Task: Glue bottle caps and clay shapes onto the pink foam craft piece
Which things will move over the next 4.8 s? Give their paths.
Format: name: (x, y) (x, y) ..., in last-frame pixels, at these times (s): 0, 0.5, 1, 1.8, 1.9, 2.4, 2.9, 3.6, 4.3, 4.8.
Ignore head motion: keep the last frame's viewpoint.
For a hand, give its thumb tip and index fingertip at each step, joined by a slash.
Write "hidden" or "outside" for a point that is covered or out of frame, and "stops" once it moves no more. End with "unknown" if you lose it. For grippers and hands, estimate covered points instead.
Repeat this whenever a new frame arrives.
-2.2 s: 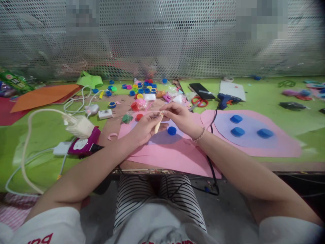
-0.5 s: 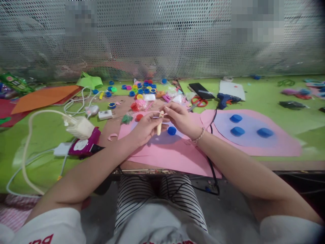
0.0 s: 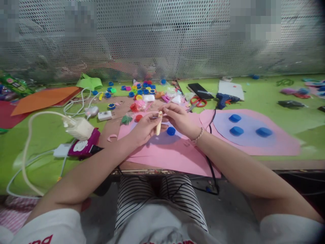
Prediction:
cream clay strip: (159, 125) (159, 125) (156, 117) (153, 112) (153, 112) (151, 111) (152, 110) (152, 111) (149, 109) (148, 110)
left hand: (163, 117)/(164, 115) (163, 120)/(162, 117) (156, 113)/(155, 110) (154, 111)/(150, 109) (153, 111)/(149, 109) (152, 110)/(149, 110) (152, 110)/(147, 109) (154, 111)/(148, 110) (150, 109)/(144, 108) (154, 112)/(146, 112)
right hand: (163, 110)/(162, 112) (161, 111)/(160, 112) (157, 118)/(157, 114) (156, 121)/(157, 114) (157, 120)/(155, 114) (159, 118)/(153, 112) (158, 116)/(154, 111) (159, 120)/(155, 113) (162, 120)/(158, 113) (161, 116)/(158, 111)

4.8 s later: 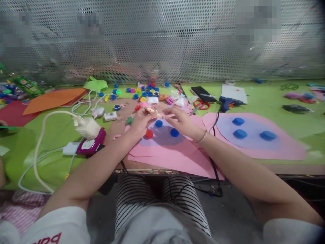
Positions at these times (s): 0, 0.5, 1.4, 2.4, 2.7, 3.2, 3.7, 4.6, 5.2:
cream clay strip: (153, 112) (147, 110) (146, 111) (139, 108) (142, 107) (154, 114) stops
left hand: (159, 113)/(151, 113) (148, 106)/(143, 107) (148, 105)/(142, 109) (140, 102)/(135, 106) (145, 102)/(140, 105) (157, 110)/(153, 109) (158, 110)/(155, 107) (153, 108)/(153, 105) (158, 112)/(153, 108)
right hand: (166, 118)/(162, 113) (176, 117)/(176, 111) (175, 118)/(170, 119) (173, 119)/(166, 122) (168, 120)/(164, 120) (158, 126)/(156, 114) (162, 123)/(156, 114) (164, 119)/(158, 111) (165, 119)/(157, 112)

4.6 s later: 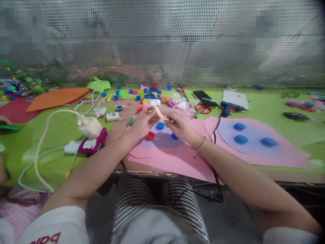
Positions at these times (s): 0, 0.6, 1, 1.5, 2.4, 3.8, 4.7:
cream clay strip: (159, 113) (159, 114) (158, 115) (159, 114) (157, 115) (158, 117) (172, 113)
left hand: (156, 110)/(156, 107) (160, 115)/(156, 111) (162, 117)/(155, 113) (163, 118)/(157, 112) (160, 115)/(154, 113) (159, 116)/(155, 111) (153, 112)/(149, 105)
right hand: (166, 122)/(161, 113) (167, 122)/(159, 114) (167, 121)/(160, 115) (166, 121)/(159, 114) (165, 123)/(157, 115) (162, 126)/(158, 119) (172, 118)/(170, 115)

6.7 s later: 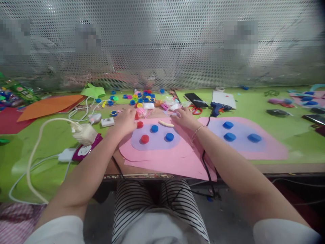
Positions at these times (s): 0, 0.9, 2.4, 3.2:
white clay in clear plastic bag: (175, 106) (175, 106) (150, 119) (154, 124)
left hand: (135, 122)/(137, 112) (145, 124)/(151, 115) (155, 123)/(154, 113) (158, 129)/(154, 126)
right hand: (173, 116)/(173, 111) (171, 116)/(171, 115) (161, 123)/(156, 125) (162, 122)/(162, 125)

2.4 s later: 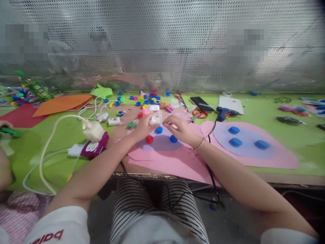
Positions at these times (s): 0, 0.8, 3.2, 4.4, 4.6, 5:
white clay in clear plastic bag: (155, 120) (159, 125) hidden (159, 121) stops
left hand: (161, 124)/(159, 115) (163, 130)/(159, 128) (128, 110)/(129, 109) (159, 125)/(159, 119) (159, 124)/(158, 119) (161, 126)/(161, 121)

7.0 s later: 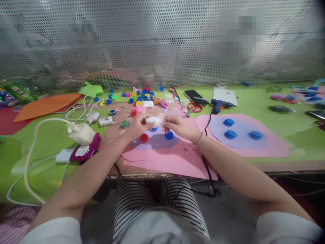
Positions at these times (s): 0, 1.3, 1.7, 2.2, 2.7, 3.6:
left hand: (156, 124)/(155, 120) (153, 130)/(150, 132) (152, 128)/(149, 133) (152, 126)/(149, 132) (154, 121)/(150, 129) (152, 126)/(147, 130)
right hand: (163, 123)/(165, 129) (159, 129)/(157, 133) (159, 128)/(159, 132) (159, 127)/(161, 131) stops

